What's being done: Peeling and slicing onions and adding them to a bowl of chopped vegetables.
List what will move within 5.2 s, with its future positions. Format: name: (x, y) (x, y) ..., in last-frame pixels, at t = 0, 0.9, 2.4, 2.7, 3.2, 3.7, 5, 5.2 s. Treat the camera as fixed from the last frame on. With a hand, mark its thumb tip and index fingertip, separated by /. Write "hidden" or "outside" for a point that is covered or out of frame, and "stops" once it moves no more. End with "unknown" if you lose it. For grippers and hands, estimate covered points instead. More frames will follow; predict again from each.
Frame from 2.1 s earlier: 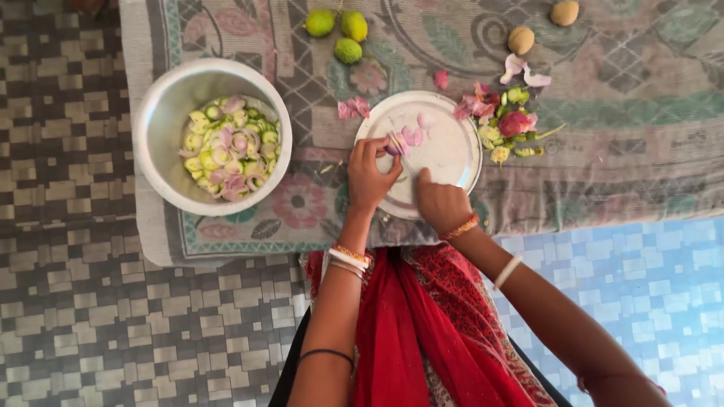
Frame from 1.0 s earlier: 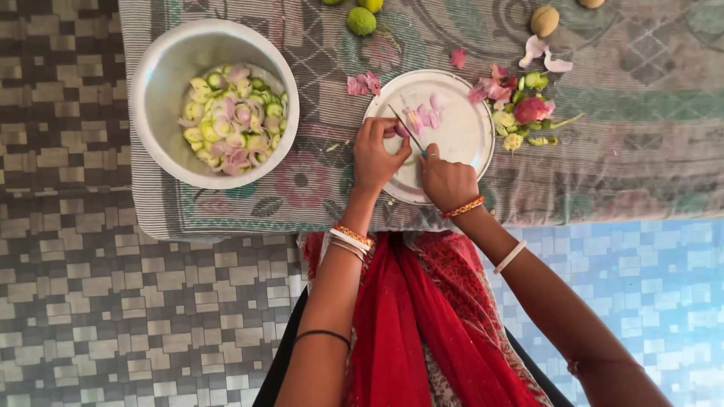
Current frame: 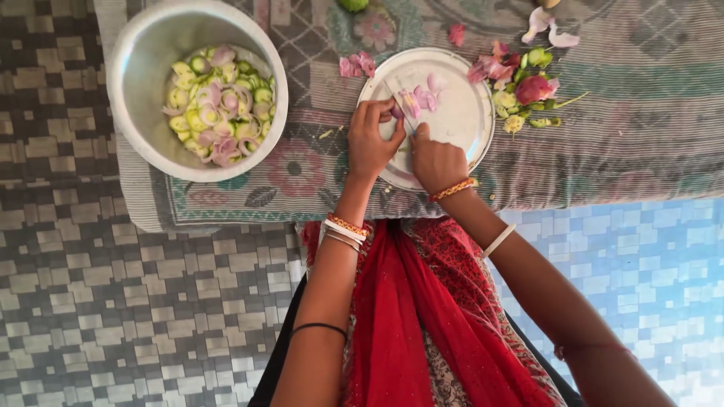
blue-handled knife: (408, 118) (411, 131) (412, 133) (431, 128) (433, 135) (431, 137) (410, 125) (406, 123)
right hand: (411, 141)/(425, 133) (415, 150)/(430, 149) (414, 155)/(430, 153) (433, 156)/(443, 160) (433, 164)/(445, 168) (432, 164)/(442, 169) (413, 150)/(425, 153) (409, 149)/(421, 151)

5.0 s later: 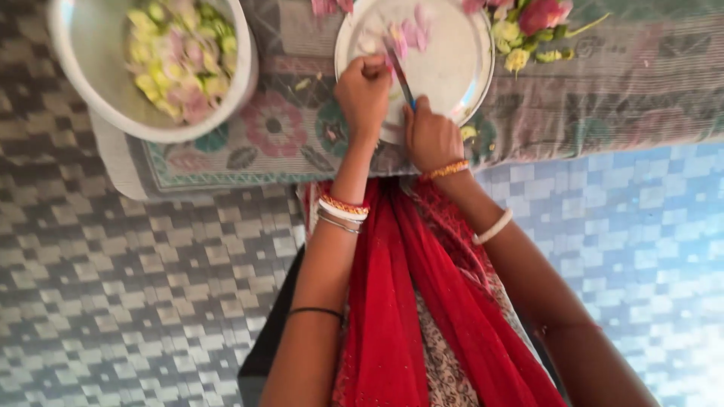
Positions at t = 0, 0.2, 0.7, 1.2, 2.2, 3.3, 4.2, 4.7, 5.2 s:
blue-handled knife: (403, 81) (400, 78) (406, 100) (402, 81) (403, 100) (473, 131) stops
sliced red onion: (393, 54) (391, 54) (392, 51) (392, 47) (394, 42) (413, 27) (407, 15) (401, 32) (383, 35)
left hand: (384, 68)/(379, 59) (384, 72)/(381, 61) (387, 73)/(380, 62) (388, 69)/(382, 59) (389, 64)/(383, 52) (398, 60)/outside (410, 16)/(407, 0) outside (362, 6)/(373, 11)
right hand: (406, 108)/(420, 112) (402, 108)/(416, 110) (412, 133)/(426, 118) (404, 110)/(418, 110) (409, 128)/(423, 120) (421, 55)/outside (409, 42)/(415, 6) (406, 45)/(398, 31) (446, 16)/(441, 1)

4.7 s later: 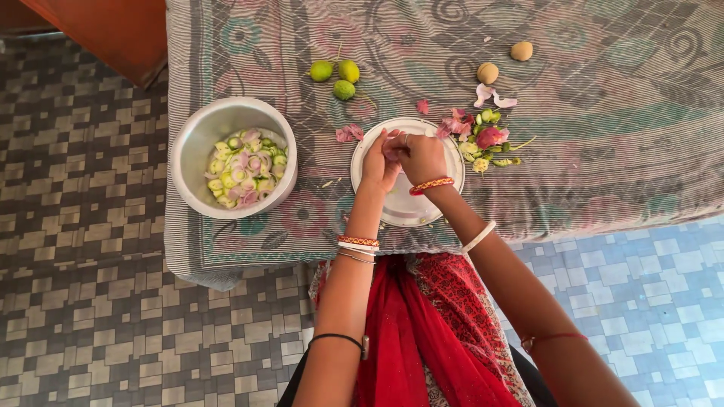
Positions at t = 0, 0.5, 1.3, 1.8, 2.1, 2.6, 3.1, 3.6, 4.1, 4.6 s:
sliced red onion: (393, 149) (380, 156) (398, 147) (388, 157) (382, 157) (379, 161) (386, 161) (291, 125) (232, 146) (232, 145)
left hand: (383, 132)/(396, 132) (366, 139)/(374, 142) (399, 154)/(394, 143) (383, 144)/(387, 144) (376, 144)/(381, 142) (376, 150)/(379, 144) (386, 151)/(387, 144) (296, 117)/(299, 105) (232, 140)/(235, 141) (239, 139)/(239, 136)
right hand: (395, 152)/(389, 144) (422, 142)/(418, 134) (418, 135)/(417, 128) (405, 142)/(393, 136) (397, 144)/(394, 124) (410, 159)/(406, 157) (394, 155)/(392, 149) (297, 131)/(292, 111) (237, 143)/(235, 138) (244, 136)/(246, 134)

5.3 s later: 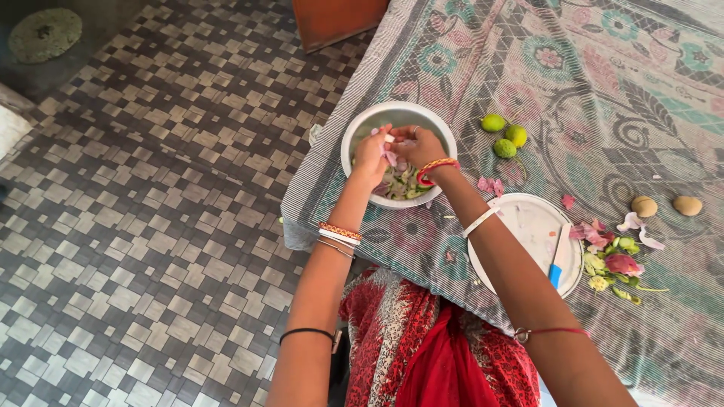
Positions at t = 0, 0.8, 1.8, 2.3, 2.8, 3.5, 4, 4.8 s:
sliced red onion: (388, 145) (395, 138) (404, 141) (391, 138) (379, 119) (375, 127) stops
left hand: (383, 130)/(393, 124) (392, 136)/(395, 114) (398, 130)/(401, 115) (394, 143)/(396, 140) (385, 130)/(385, 125) (378, 125)/(383, 112) (383, 126)/(391, 113) (392, 139)/(390, 130)
right hand: (392, 144)/(394, 135) (401, 136)/(395, 128) (402, 131)/(402, 127) (401, 136)/(406, 133) (388, 130)/(396, 121) (388, 134)/(390, 127) (390, 136)/(389, 135) (397, 139)/(394, 130)

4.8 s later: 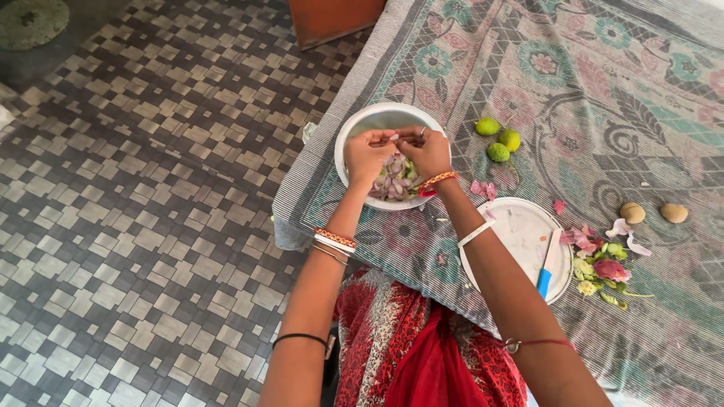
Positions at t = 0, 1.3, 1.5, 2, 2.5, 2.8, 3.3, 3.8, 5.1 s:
sliced red onion: (393, 140) (395, 152) (364, 166) stops
left hand: (394, 143)/(393, 133) (395, 145)/(392, 130) (387, 147)/(386, 134) (392, 156)/(384, 146) (417, 145)/(414, 136) (442, 168)/(446, 162) (431, 201)/(433, 198) (410, 208)/(399, 194) (425, 188)/(411, 167)
right hand: (400, 143)/(396, 133) (402, 140)/(405, 137) (408, 144)/(396, 135) (409, 157)/(410, 150) (469, 152)/(466, 143) (484, 173)/(484, 163) (442, 193)/(440, 186) (427, 187)/(426, 181) (463, 191)/(465, 175)

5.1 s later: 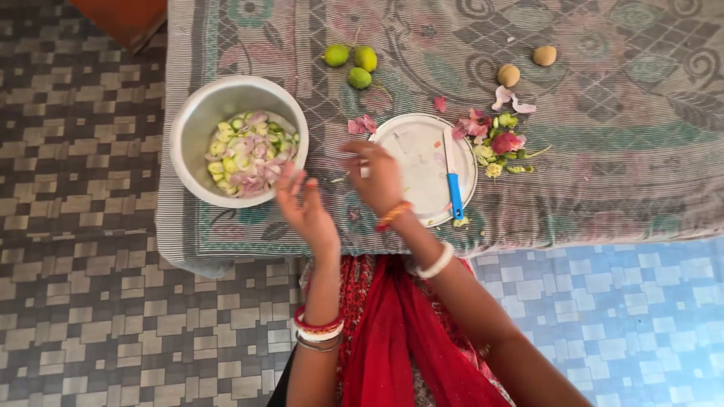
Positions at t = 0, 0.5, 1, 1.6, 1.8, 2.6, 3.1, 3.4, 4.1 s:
blue-handled knife: (452, 175) (452, 175) (452, 175) (452, 175) (452, 175) (452, 175) (454, 166) (481, 149) (468, 165)
left hand: (309, 184)/(282, 170) (431, 171)/(435, 150) (425, 173)/(423, 164) (390, 153)/(389, 150) (391, 153)/(390, 150) (286, 145)/(270, 121) (426, 191)/(419, 165) (410, 185)/(415, 179) (413, 195)/(408, 195)
right hand: (348, 163)/(341, 147) (446, 168)/(446, 160) (439, 163)/(438, 158) (401, 142)/(400, 141) (400, 149)/(397, 145) (291, 148)/(287, 132) (451, 182)/(459, 168) (474, 168)/(481, 162) (458, 171)/(462, 161)

